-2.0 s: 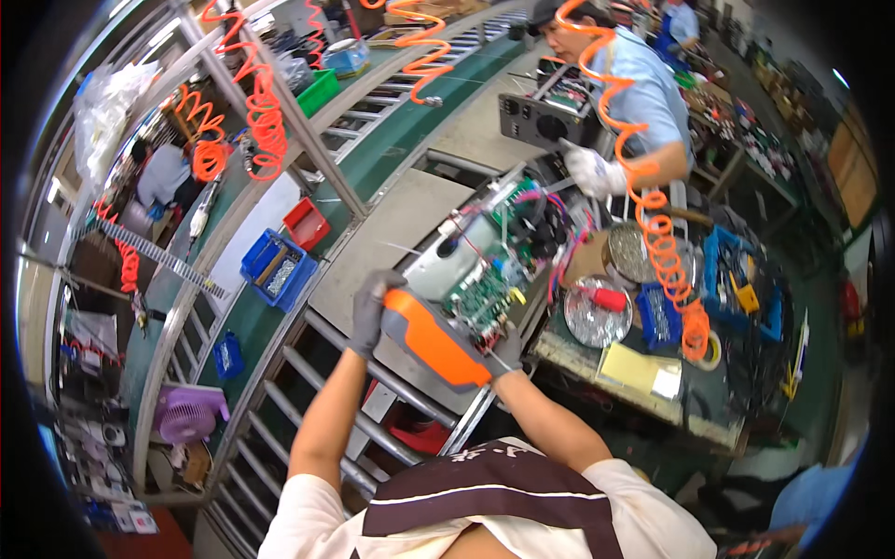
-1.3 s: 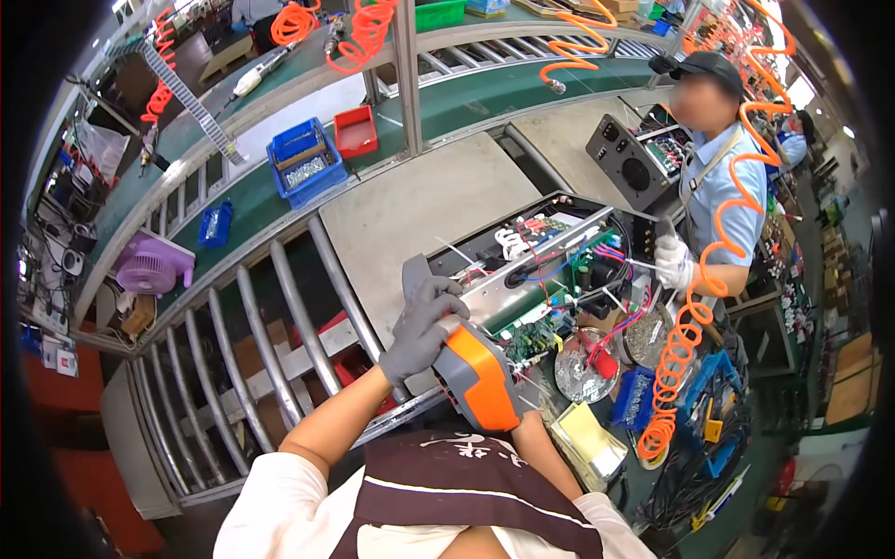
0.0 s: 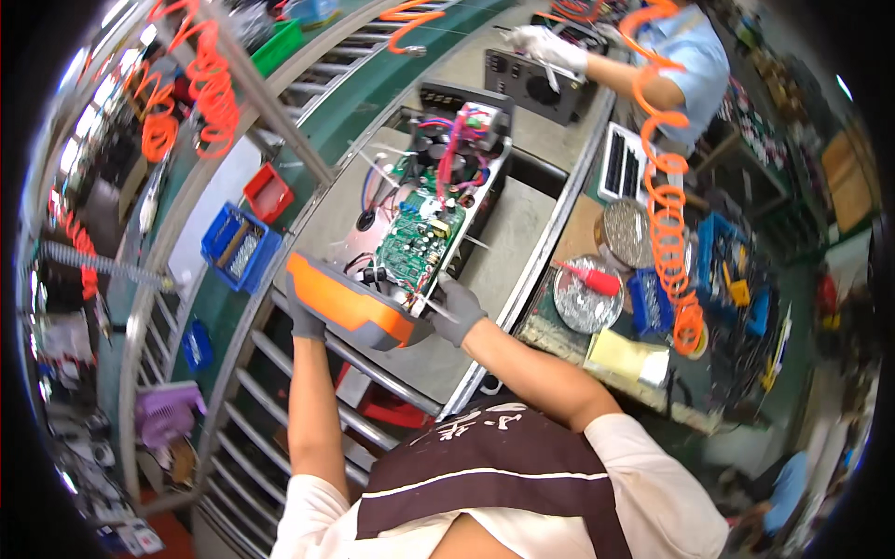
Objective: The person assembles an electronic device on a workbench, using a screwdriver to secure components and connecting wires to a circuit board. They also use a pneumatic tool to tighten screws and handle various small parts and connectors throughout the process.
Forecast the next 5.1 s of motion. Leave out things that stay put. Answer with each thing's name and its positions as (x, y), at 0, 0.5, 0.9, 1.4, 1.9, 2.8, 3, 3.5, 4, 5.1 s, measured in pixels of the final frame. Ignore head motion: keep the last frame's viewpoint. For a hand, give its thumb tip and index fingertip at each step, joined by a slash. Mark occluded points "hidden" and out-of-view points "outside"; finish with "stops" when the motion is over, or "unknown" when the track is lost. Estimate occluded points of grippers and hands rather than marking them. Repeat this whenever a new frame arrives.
open electronic device chassis with orange and gray end panel: (417, 228) (441, 254) (420, 273) (470, 259) (470, 259) (470, 259) (470, 259) (470, 259) (470, 259) (444, 238)
left hand: (288, 271)/(306, 260) (317, 355)/(332, 329) (358, 385)/(359, 369) (323, 371)/(336, 357) (558, 239)/(552, 231) (576, 250)/(570, 259) (576, 232)/(571, 237) (602, 219)/(599, 227) (447, 341)/(432, 342) (437, 362)/(425, 372)
right hand: (442, 272)/(425, 268) (448, 265)/(435, 265) (426, 274)/(427, 281) (624, 255)/(626, 256) (610, 251)/(614, 248) (572, 275)/(568, 275) (583, 323)/(586, 320) (573, 323)/(576, 322) (582, 318)/(582, 314) (468, 327)/(458, 326)

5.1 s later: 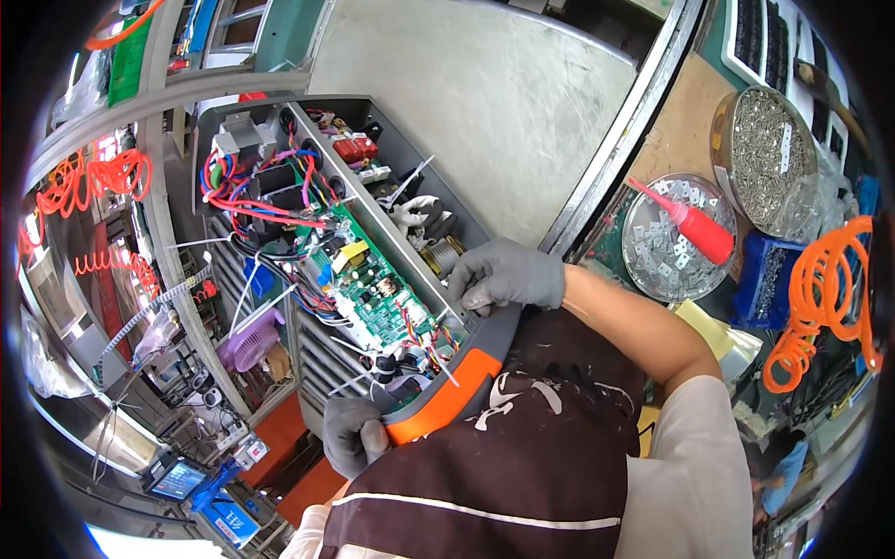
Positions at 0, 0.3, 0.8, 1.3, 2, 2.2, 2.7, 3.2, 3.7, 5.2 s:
open electronic device chassis with orange and gray end panel: (350, 259) (363, 254) (337, 277) (355, 256) (396, 199) (398, 189) (390, 161) (397, 207) (366, 254) (354, 223)
left hand: (374, 423)/(370, 420) (374, 427)/(365, 419) (391, 417)/(385, 417) (356, 421)/(344, 422) (351, 436)/(359, 430) (344, 437)/(355, 423) (337, 420)/(359, 406) (373, 408)/(377, 399) (328, 393)/(341, 386) (313, 382)/(324, 381)
right hand: (465, 306)/(456, 299) (463, 302)/(452, 298) (473, 301)/(466, 299) (507, 255)/(510, 241) (543, 208)/(555, 196) (547, 212)/(562, 199) (546, 239)/(560, 225) (526, 246)/(528, 243) (477, 291)/(481, 304) (844, 249)/(847, 226)

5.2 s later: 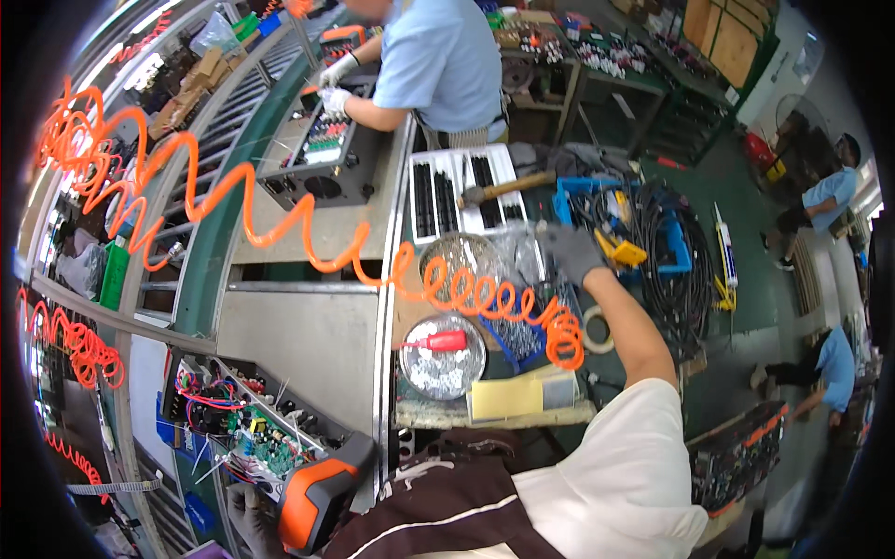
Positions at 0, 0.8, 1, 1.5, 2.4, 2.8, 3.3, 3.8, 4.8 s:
open electronic device chassis with orange and gray end panel: (266, 436) (266, 436) (266, 436) (266, 436) (266, 436) (266, 436) (266, 436) (266, 436) (270, 478)
gray pneumatic screwdriver: (545, 254) (564, 228) (571, 216) (385, 348) (299, 408) (279, 400) (256, 381) (287, 356) (375, 351)
left hand: (245, 491)/(253, 498) (262, 483)/(267, 485) (251, 479)/(257, 470) (260, 445)/(269, 426) (277, 446)/(279, 428) (261, 438)/(264, 423) (251, 434)/(253, 422) (245, 429)/(256, 410) (151, 386)/(150, 379)
right hand: (557, 253)/(547, 241) (576, 212)/(569, 207) (571, 209)/(573, 192) (412, 332)/(396, 285) (304, 425)/(276, 351) (272, 420)/(259, 351) (238, 410)/(227, 326) (287, 361)/(266, 304) (379, 342)/(367, 331)

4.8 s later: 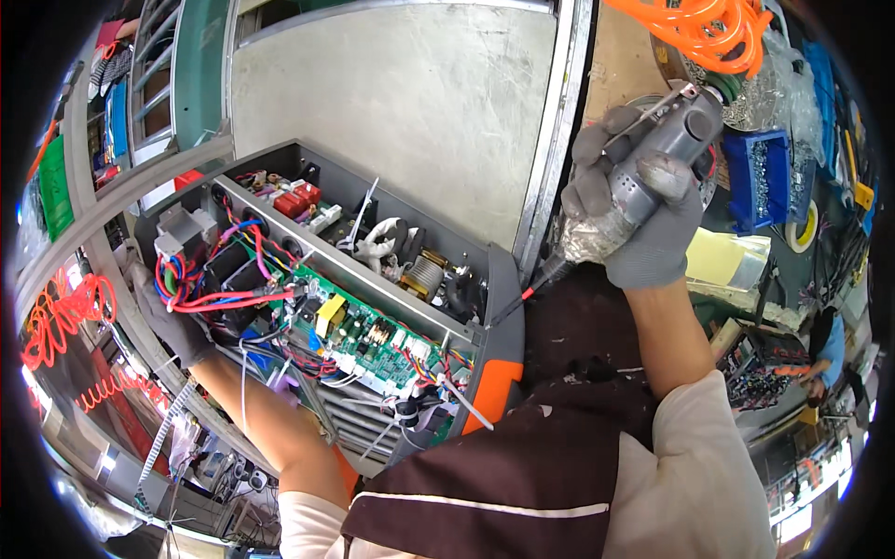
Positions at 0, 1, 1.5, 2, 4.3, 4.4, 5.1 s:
open electronic device chassis with orange and gray end panel: (336, 293) (336, 318) (334, 314) (337, 308) (308, 339) (305, 339) (302, 331)
gray pneumatic screwdriver: (640, 179) (596, 174) (577, 152) (577, 160) hidden hidden hidden
left hand: (149, 283)/(146, 266) (179, 291)/(142, 277) (176, 292)/(148, 281) (176, 286)/(153, 280) (450, 448)/(389, 439) (450, 440)/(386, 432) (186, 330)/(157, 329)
right hand: (662, 168)/(613, 117) (638, 166)/(569, 117) (575, 151)/(522, 132) (561, 155)/(517, 126) (681, 17)/outside (577, 11)/outside (447, 440)/(391, 444)

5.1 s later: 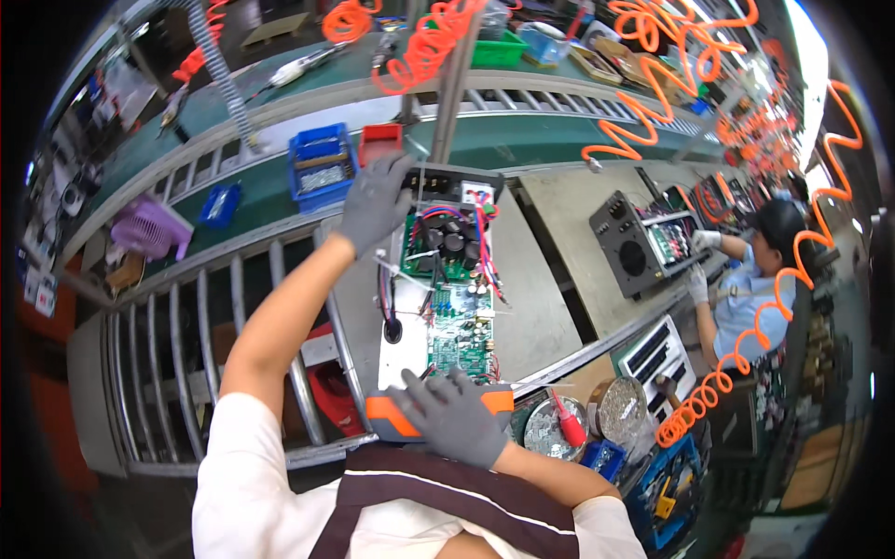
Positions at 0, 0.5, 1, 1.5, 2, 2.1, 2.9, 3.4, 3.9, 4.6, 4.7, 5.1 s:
open electronic device chassis with orange and gray end panel: (445, 300) (492, 278) (485, 301) (515, 326) stops
left hand: (407, 190)/(412, 160) (440, 162)/(438, 160) (370, 281)/(362, 287) (443, 377)/(436, 361) (461, 357)/(460, 341) (438, 329)/(437, 308) (460, 316)/(463, 309) (453, 323)/(475, 311) (442, 323)/(456, 319) (451, 327)/(450, 303) (451, 326)/(450, 300) (439, 323)/(447, 299)
right hand: (417, 426)/(399, 389) (545, 385)/(517, 375) (593, 330)/(620, 317) (614, 325)/(633, 298) (508, 403)/(507, 395) (513, 402)/(511, 394) (549, 352)/(556, 331) (481, 400)/(477, 402) (435, 398)/(437, 392) (474, 383)/(474, 374) (520, 348)/(529, 342) (441, 378)/(446, 373)

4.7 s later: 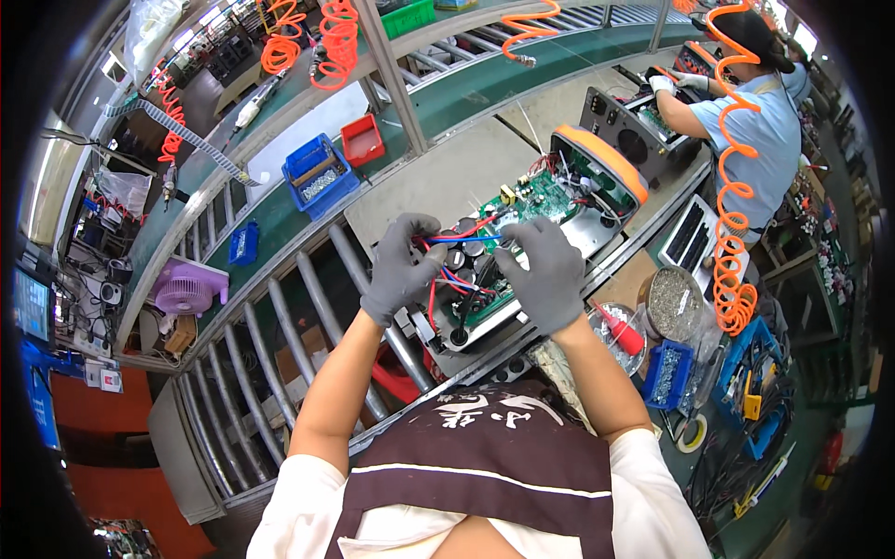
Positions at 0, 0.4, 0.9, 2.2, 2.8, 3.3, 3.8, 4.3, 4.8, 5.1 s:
gray pneumatic screwdriver: hidden hidden hidden hidden hidden (716, 371) (709, 375) (703, 378) (700, 380) (708, 379)
left hand: (438, 251)/(430, 229) (425, 252)/(425, 227) (432, 255)/(436, 235) (436, 264)/(433, 255) (410, 266)/(389, 222) (585, 376)/(595, 372) (649, 324)/(648, 324) (624, 379)/(636, 372) (636, 376)/(638, 378) (656, 370)/(659, 368)
right hand: (506, 247)/(512, 238) (444, 303)/(452, 299) (443, 306)/(447, 299) (435, 297)/(437, 287) (516, 349)/(491, 324) (664, 380)/(665, 376) (654, 385)/(650, 388) (657, 397)/(657, 396) (661, 395)/(659, 395) (682, 404)/(682, 403)

